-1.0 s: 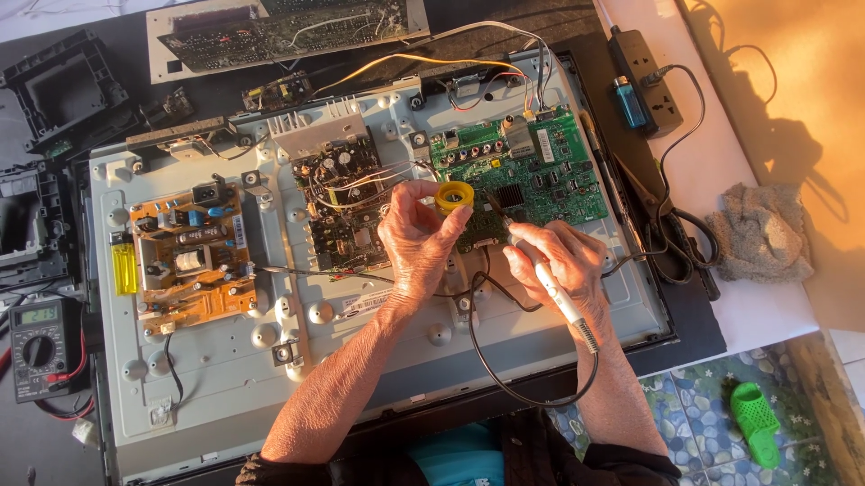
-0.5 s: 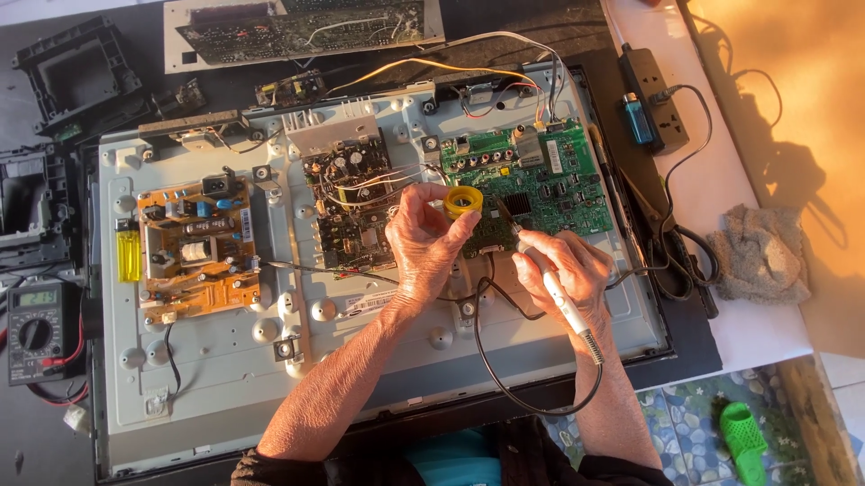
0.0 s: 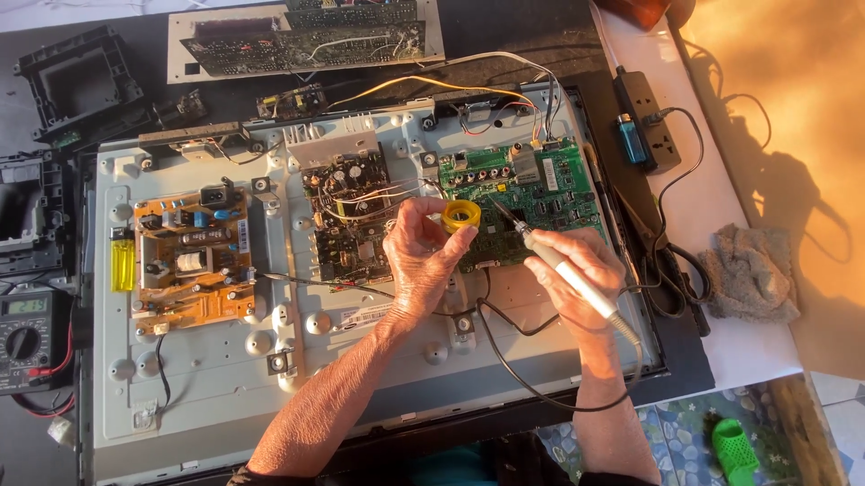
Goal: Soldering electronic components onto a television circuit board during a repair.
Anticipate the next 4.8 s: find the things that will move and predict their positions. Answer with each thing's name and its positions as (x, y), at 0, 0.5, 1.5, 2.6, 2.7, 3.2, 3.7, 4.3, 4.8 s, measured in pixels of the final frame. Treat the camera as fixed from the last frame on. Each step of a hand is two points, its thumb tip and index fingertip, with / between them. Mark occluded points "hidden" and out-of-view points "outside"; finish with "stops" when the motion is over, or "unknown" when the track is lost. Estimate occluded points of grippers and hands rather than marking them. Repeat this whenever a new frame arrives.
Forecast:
white corded soldering iron: (564, 269) (605, 234) (561, 241) (554, 244) (554, 245) (553, 245) (549, 249) (552, 272) (552, 273)
right hand: (527, 254)/(531, 235) (557, 219)/(561, 205) (516, 227)/(524, 211) (509, 229)/(516, 214) (508, 229)/(515, 213) (509, 230)/(515, 214) (506, 230)/(509, 216) (508, 239)/(513, 233) (509, 242)/(512, 237)

